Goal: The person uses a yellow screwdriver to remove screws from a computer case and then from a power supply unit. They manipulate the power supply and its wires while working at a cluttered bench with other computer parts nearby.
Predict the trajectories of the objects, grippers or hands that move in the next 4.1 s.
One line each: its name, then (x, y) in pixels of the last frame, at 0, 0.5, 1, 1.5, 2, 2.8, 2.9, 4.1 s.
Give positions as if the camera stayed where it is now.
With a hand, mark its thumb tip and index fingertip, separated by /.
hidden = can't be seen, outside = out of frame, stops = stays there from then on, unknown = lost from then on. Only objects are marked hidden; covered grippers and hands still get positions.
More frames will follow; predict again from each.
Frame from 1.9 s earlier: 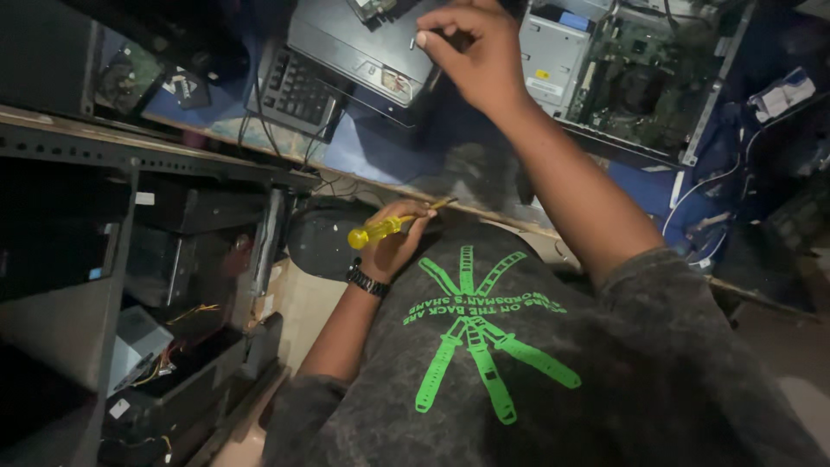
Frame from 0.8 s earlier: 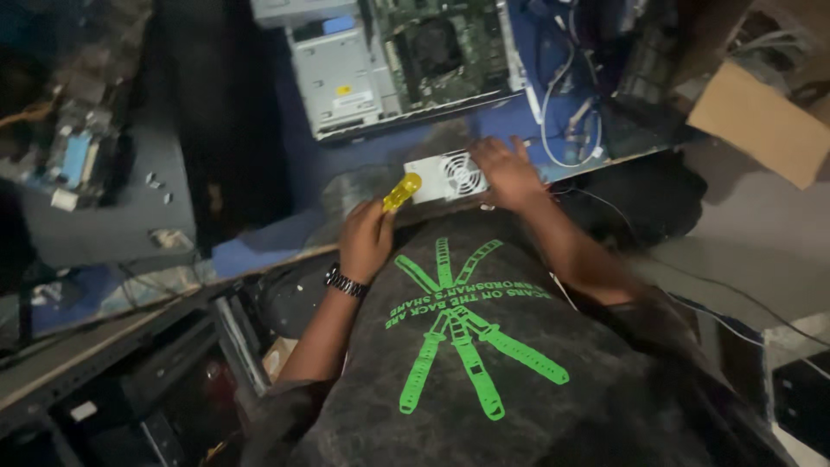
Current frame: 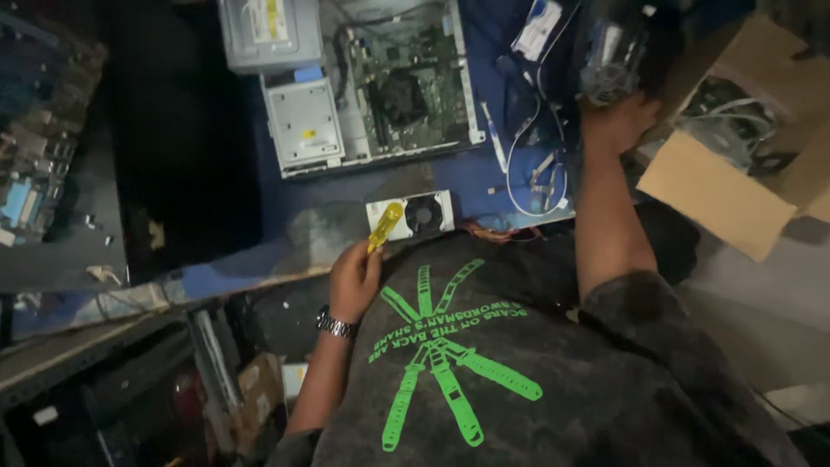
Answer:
yellow screwdriver: (383, 231) (379, 230) (374, 216) (374, 213) (373, 209) (349, 241) (353, 244) (356, 219)
silver power supply with wires: (411, 215) (411, 215) (411, 215) (411, 215) (411, 215) (410, 223) (410, 225) (300, 363)
metal fan grille: (606, 78) (607, 99) stops
left hand: (377, 249)/(375, 246) (372, 245)/(365, 245) (362, 234)/(365, 225) (374, 219)/(376, 203) (374, 216)/(378, 198) (381, 251)/(369, 214) (381, 251)/(370, 216) (373, 221)/(366, 215)
right hand: (576, 93)/(644, 81) (474, 217)/(483, 208) (391, 229)/(388, 189) (355, 235)/(351, 209) (354, 231)/(350, 204) (337, 247)/(339, 240) (342, 248)/(345, 243) (324, 218)/(372, 230)

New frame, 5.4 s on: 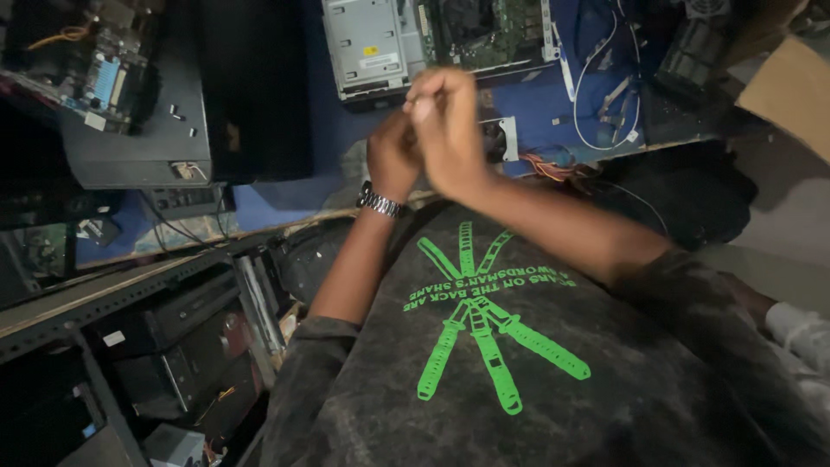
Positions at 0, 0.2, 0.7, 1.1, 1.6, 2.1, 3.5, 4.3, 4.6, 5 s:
yellow screwdriver: (427, 138) (426, 140) (428, 132) (430, 125) (436, 130) hidden (394, 119) (411, 141) (414, 129) (397, 174)
silver power supply with wires: (493, 140) (493, 140) (493, 140) (493, 140) (493, 140) (493, 140) (459, 143) stops
left hand: (426, 130)/(424, 115) (438, 145)/(434, 128) (438, 138)/(434, 129) (436, 139)/(431, 123) (436, 138)/(432, 125) (432, 140)/(427, 126) (421, 125)/(411, 124) (438, 128)/(432, 102) (443, 133)/(434, 127) (432, 141)/(401, 166)
right hand: (421, 110)/(424, 104) (396, 121)/(420, 128) (404, 112)/(434, 137) (416, 129)/(427, 132) (413, 134)/(424, 130) (404, 125)/(422, 139) (439, 139)/(432, 117) (436, 137)/(426, 129) (438, 133)/(425, 113) (430, 137)/(421, 126)

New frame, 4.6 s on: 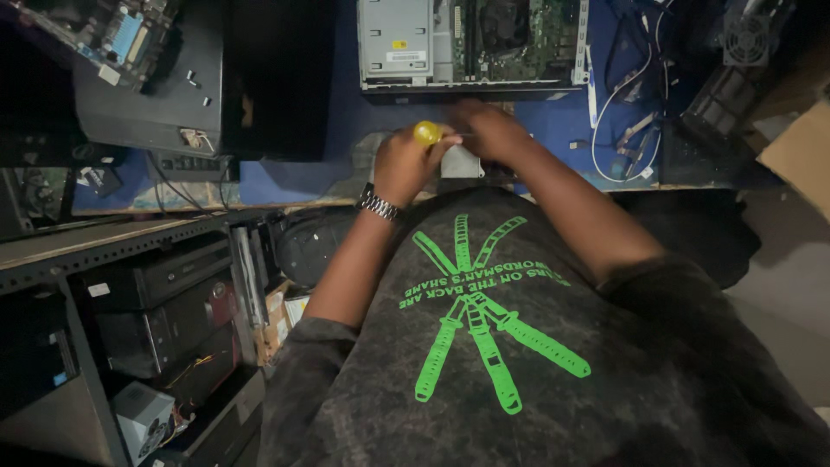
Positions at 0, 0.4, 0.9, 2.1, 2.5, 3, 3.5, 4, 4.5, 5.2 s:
yellow screwdriver: (429, 134) (404, 176) (389, 182) (291, 267) (349, 215) (459, 161) (458, 144) (511, 119) (582, 139) (574, 148)
silver power supply with wires: (472, 158) (475, 159) (476, 158) (474, 155) (474, 155) (482, 158) (494, 164) (518, 146) stops
left hand: (457, 143)/(450, 135) (445, 149)/(410, 169) (436, 150)/(405, 172) (316, 227)/(313, 242) (365, 205)/(366, 199) (435, 180)/(452, 147) (444, 156)/(451, 129) (490, 151)/(492, 134) (558, 159)/(569, 141) (548, 162)/(565, 142)
right hand: (452, 140)/(443, 118) (444, 143)/(437, 130) (442, 142)/(438, 135) unknown

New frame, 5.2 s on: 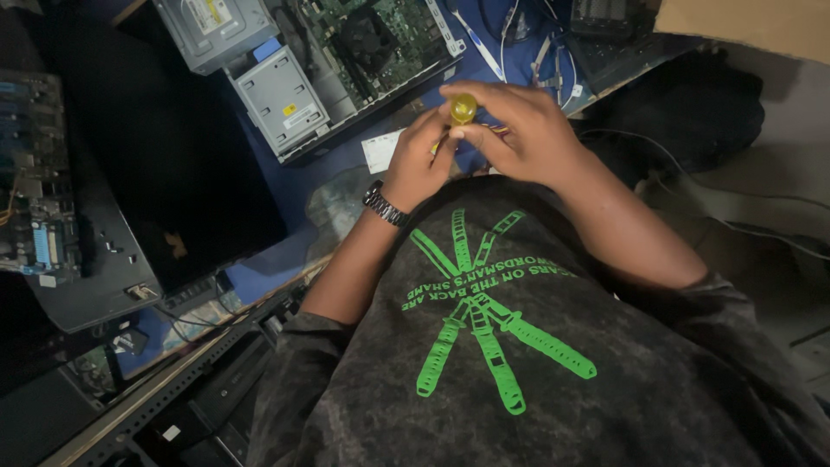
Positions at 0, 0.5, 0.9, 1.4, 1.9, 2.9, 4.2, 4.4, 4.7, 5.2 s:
yellow screwdriver: (460, 114) (464, 129) (453, 145) (461, 145) (468, 144) (459, 135) hidden hidden (448, 128) (396, 167)
left hand: (457, 134)/(460, 109) (455, 151)/(456, 125) (437, 177)/(431, 136) (454, 153)/(456, 142) (463, 158)/(463, 149) (455, 152)/(453, 135) (461, 142)/(457, 129) (464, 148)/(456, 126) (465, 137)/(453, 129) (429, 156)/(431, 150)
right hand: (457, 131)/(446, 90) (455, 136)/(446, 127) (451, 131)/(447, 147) (424, 124)/(453, 151) (462, 111)/(463, 155) (455, 131)/(451, 138) (453, 96)/(463, 129) (463, 118)/(455, 137) (466, 83)/(452, 96) (482, 155)/(477, 135)

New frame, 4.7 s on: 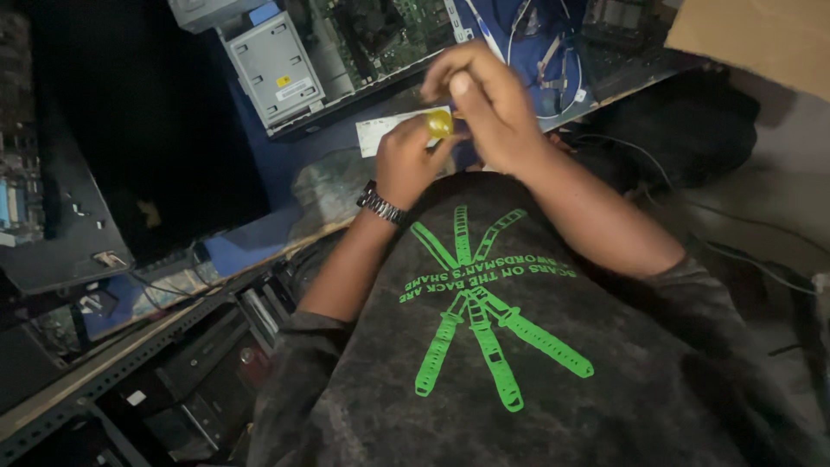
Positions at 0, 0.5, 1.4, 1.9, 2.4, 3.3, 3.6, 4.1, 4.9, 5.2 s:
yellow screwdriver: (441, 125) (384, 159) (355, 193) (392, 222) (389, 224) (425, 101) (411, 102) (407, 103) (406, 118) (414, 118)
left hand: (457, 137)/(446, 127) (419, 151)/(421, 145) (398, 172)/(396, 170) (416, 191)/(410, 188) (413, 194)/(406, 190) (435, 122)/(431, 106) (423, 120)/(416, 106) (419, 121)/(413, 105) (414, 127)/(409, 120) (417, 128)/(413, 113)
right hand: (462, 86)/(447, 96) (474, 153)/(471, 133) (475, 125)/(478, 119) (346, 76)/(352, 72) unknown

